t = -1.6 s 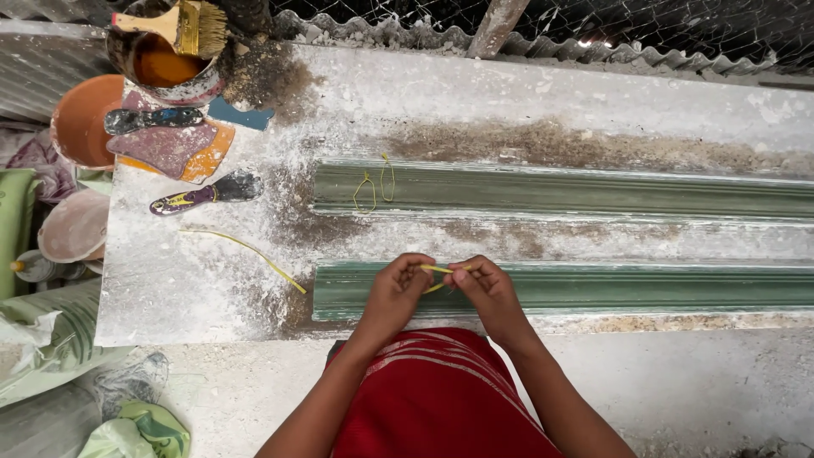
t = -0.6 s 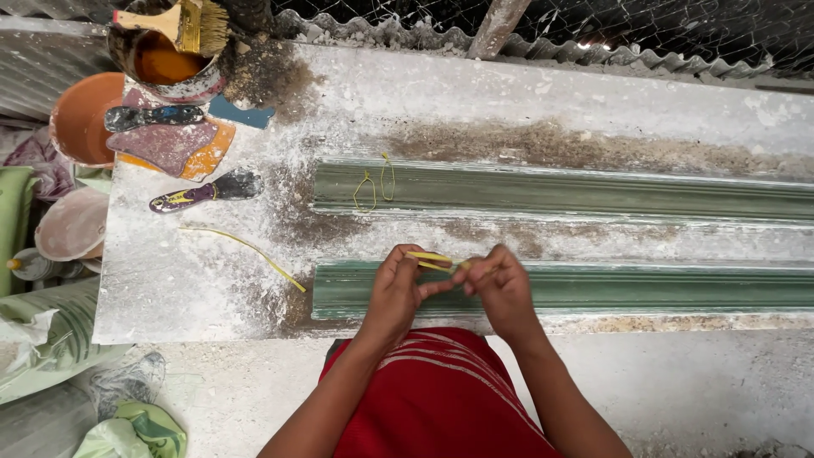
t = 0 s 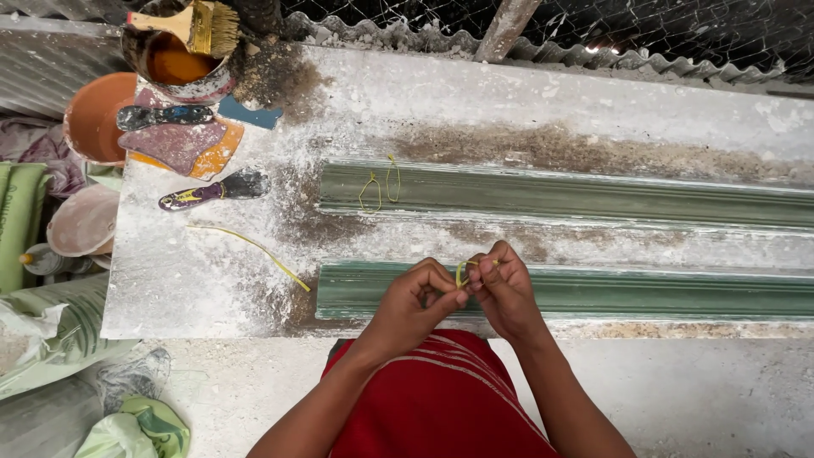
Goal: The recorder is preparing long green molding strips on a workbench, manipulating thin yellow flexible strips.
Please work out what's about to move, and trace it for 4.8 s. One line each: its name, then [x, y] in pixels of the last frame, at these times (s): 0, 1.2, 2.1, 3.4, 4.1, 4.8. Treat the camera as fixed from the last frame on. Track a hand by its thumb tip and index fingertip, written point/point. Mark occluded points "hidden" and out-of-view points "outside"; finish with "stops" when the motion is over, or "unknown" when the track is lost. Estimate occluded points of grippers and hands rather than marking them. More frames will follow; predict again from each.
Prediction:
thin yellow strip: [463, 271] [467, 276] [443, 280] [377, 193] stops
thin yellow strip: [257, 246] [257, 246] [257, 246] [257, 246] [209, 219] [462, 268]
left hand: [461, 297]/[452, 298] [455, 290]/[441, 292] [416, 292]/[422, 299] [302, 246]/[301, 240] [264, 248]/[246, 236] [435, 294]/[446, 286]
right hand: [487, 262]/[488, 265] [487, 272]/[488, 275] [478, 268]/[479, 270] [455, 283]/[450, 277] [446, 279]/[440, 276] [480, 250]/[465, 238]

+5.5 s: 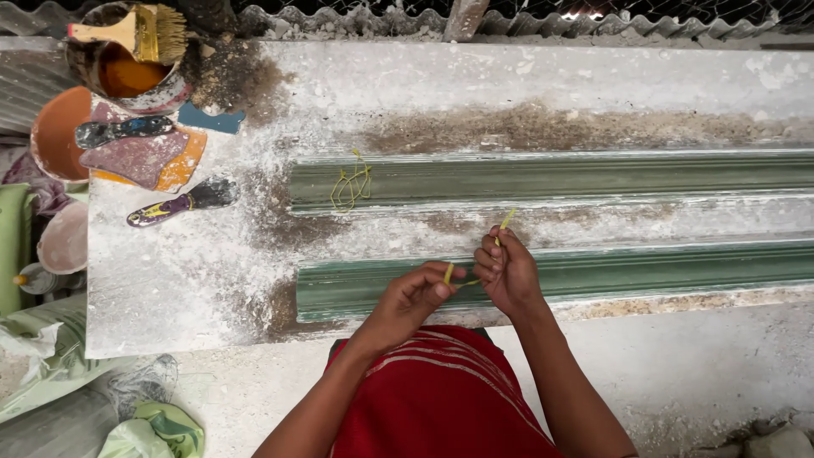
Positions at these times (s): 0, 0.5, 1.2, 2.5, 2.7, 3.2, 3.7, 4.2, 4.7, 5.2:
thin yellow strip: [471, 279] [537, 247] [583, 267] [583, 252] [585, 250] [582, 235] [549, 261] [562, 297] [565, 278] [568, 256]
left hand: [449, 291]/[458, 294] [513, 267]/[521, 271] [540, 259]/[538, 254] [520, 258]/[519, 251] [525, 263]/[521, 260] [536, 275]/[533, 272] [546, 304]/[558, 295] [555, 313]/[568, 305] [529, 261]/[532, 260] [530, 238]/[533, 246]
right hand: [502, 230]/[496, 236] [536, 233]/[513, 241] [544, 240]/[521, 250] [524, 259]/[503, 252] [528, 258]/[509, 248] [534, 250]/[519, 244] [529, 298]/[517, 300] [534, 305]/[533, 310] [522, 257]/[526, 263] [545, 249]/[544, 241]

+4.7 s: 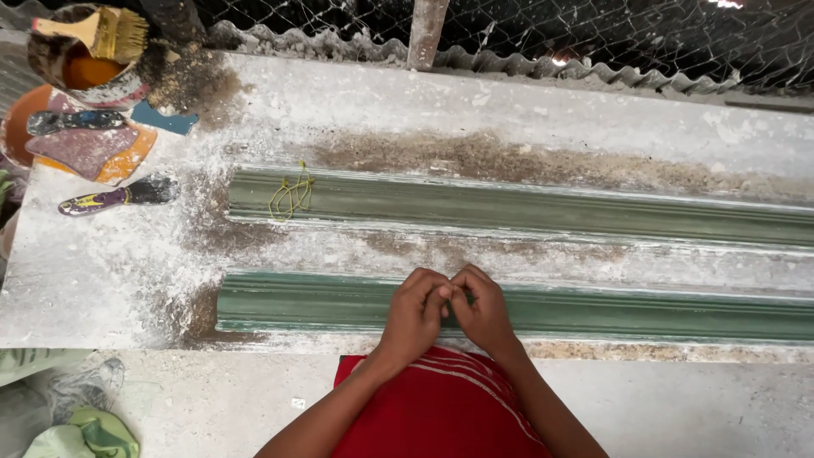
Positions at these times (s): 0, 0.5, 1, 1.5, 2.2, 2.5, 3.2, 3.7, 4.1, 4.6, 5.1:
thin yellow strip: [456, 308] [455, 286] [466, 280] [466, 282] [439, 282] [438, 286] [374, 283] [360, 269] [370, 280] [333, 293] [336, 281]
left hand: [447, 291]/[451, 291] [450, 267]/[455, 276] [460, 270]/[461, 275] [458, 277]/[463, 280] [432, 284]/[438, 285] [429, 284]/[436, 289] [370, 285]/[376, 292] [348, 270]/[357, 274] [365, 278]/[365, 285] [341, 290]/[339, 286] [339, 282]/[339, 271]
right hand: [447, 287]/[453, 293] [464, 280]/[462, 272] [469, 280]/[477, 276] [464, 283]/[475, 283] [446, 286]/[442, 279] [443, 286]/[440, 279] [382, 290]/[377, 279] [370, 277]/[369, 272] [380, 285]/[380, 284] [358, 281]/[359, 278] [370, 273]/[372, 272]

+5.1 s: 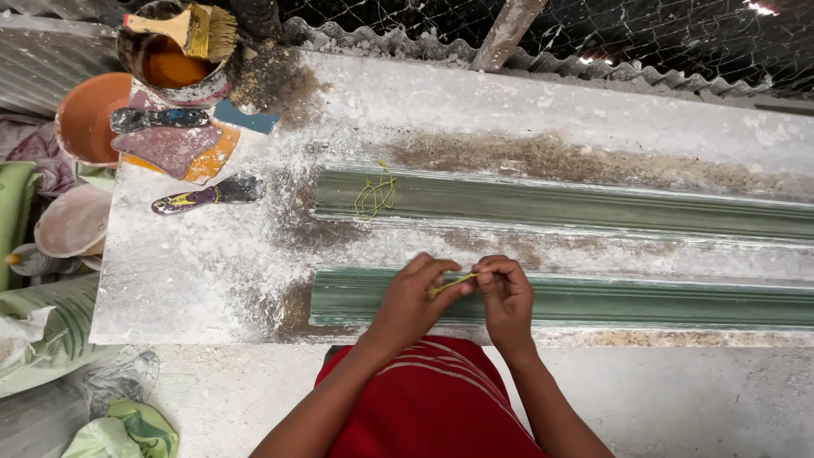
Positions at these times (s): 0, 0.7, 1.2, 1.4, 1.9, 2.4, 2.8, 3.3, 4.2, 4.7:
thin yellow strip: [453, 282] [480, 275] [467, 294] [474, 277] [458, 264] [435, 275] [479, 293] [452, 276] [472, 273] [463, 271]
left hand: [466, 284]/[461, 273] [452, 283]/[457, 285] [446, 277]/[432, 304] [450, 286]/[447, 309] [418, 275]/[433, 282] [428, 251]/[439, 250] [463, 318]/[475, 331] [442, 263]/[443, 260] [466, 300]/[457, 300] [426, 265]/[441, 277]
right hand: [482, 275]/[482, 273] [463, 282]/[459, 280] [499, 297]/[494, 305] [491, 281]/[485, 289] [488, 262]/[477, 257] [457, 306]/[455, 304] [498, 270]/[494, 270] [480, 298]/[484, 299] [503, 274]/[502, 274] [503, 268]/[502, 271]

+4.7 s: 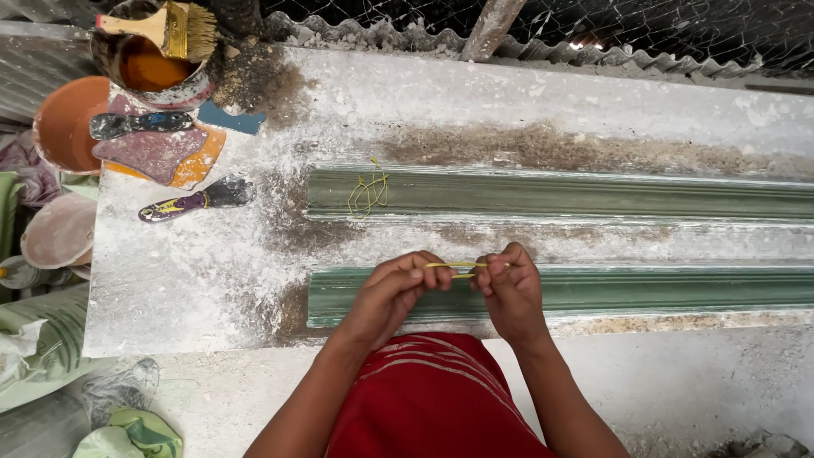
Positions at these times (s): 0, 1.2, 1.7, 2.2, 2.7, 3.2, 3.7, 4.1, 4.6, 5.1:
thin yellow strip: [458, 268] [438, 274] [461, 272] [434, 271] [454, 276] [440, 289] [449, 290] [440, 282] [416, 283] [373, 231]
left hand: [420, 265]/[435, 276] [423, 275]/[426, 269] [454, 296]/[451, 299] [417, 242]/[406, 232] [435, 297]/[438, 298] [422, 310]/[419, 320] [438, 336]/[420, 329] [417, 293]/[425, 295] [393, 278]/[397, 277] [368, 246]/[371, 242]
right hand: [498, 264]/[497, 267] [472, 264]/[473, 268] [488, 264]/[485, 270] [462, 282]/[466, 284] [486, 259]/[486, 266] [466, 266]/[466, 271] [474, 262]/[474, 268] [471, 273]/[470, 277] [472, 272]/[468, 276] [454, 277]/[452, 279]

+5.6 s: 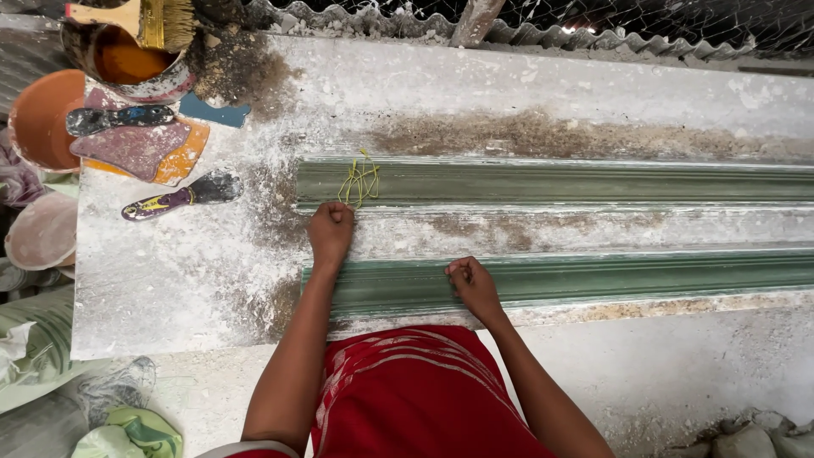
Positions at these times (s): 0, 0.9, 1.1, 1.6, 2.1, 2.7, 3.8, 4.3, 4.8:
bunch of yellow strip loops: [361, 181] [353, 174] [365, 171] [380, 171] [394, 199] [413, 248] [426, 251] [474, 215] [506, 207]
left hand: [346, 210]/[344, 209] [339, 190]/[329, 194] [356, 183]/[349, 188] [368, 190]/[363, 188] [380, 218]/[369, 212] [413, 260]/[414, 232] [414, 235]/[413, 212] [438, 241]/[440, 219] [458, 252]/[465, 249]
right hand: [454, 268]/[451, 269] [452, 265]/[451, 268] [453, 265]/[451, 267] [454, 265]/[453, 265] [452, 248]/[450, 247] [414, 266]/[415, 214] [426, 266]/[424, 269] [479, 241]/[471, 243] [502, 231]/[493, 232]

